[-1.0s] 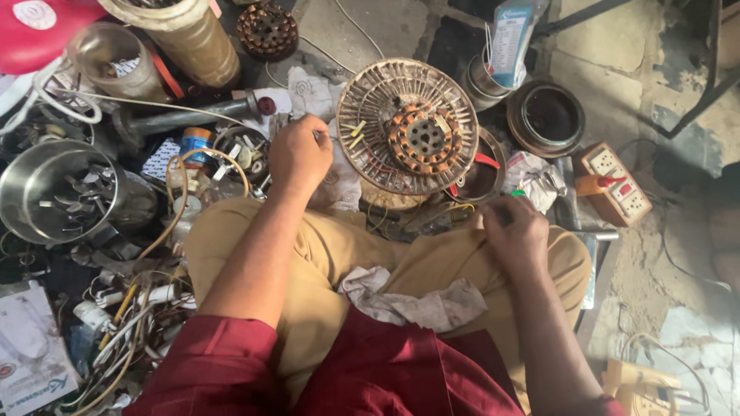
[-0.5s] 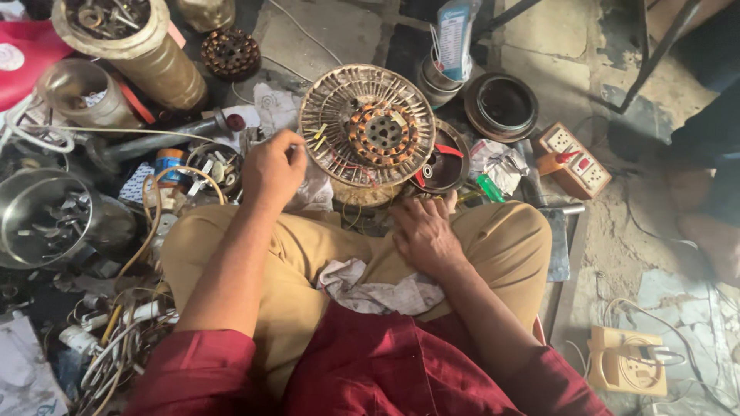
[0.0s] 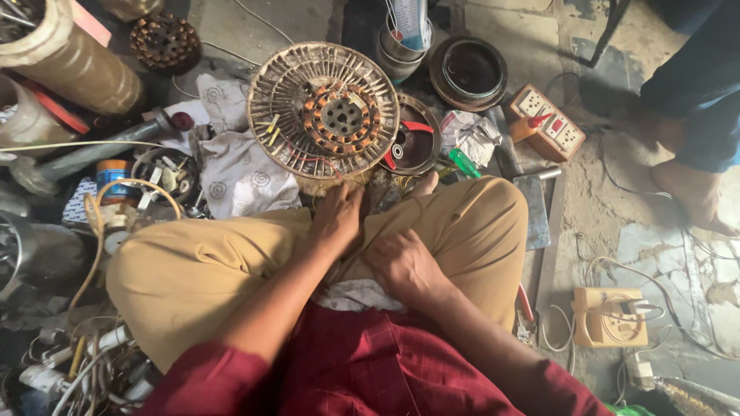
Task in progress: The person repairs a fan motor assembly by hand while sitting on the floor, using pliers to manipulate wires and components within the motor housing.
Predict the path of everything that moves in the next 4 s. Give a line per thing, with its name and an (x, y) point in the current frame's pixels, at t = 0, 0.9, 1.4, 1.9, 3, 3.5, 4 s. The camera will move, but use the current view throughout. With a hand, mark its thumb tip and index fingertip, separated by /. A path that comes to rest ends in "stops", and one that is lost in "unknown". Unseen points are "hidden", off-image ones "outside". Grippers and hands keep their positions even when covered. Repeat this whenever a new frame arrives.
yellow test lead wires with black-taped probes: (361, 208) (207, 283) (123, 256) (115, 307) (248, 270) (167, 286) (148, 299)
left hand: (352, 211)/(360, 187) (71, 273)/(128, 236) outside (16, 298)/(8, 263) (195, 230)/(208, 228) (86, 248)/(109, 236) (89, 265)/(98, 261)
right hand: (376, 268)/(369, 257) (388, 294)/(381, 283) (385, 277)/(391, 268) (315, 228)/(317, 214) (394, 244)/(384, 231) (414, 219)/(410, 202) (509, 209)/(524, 189)

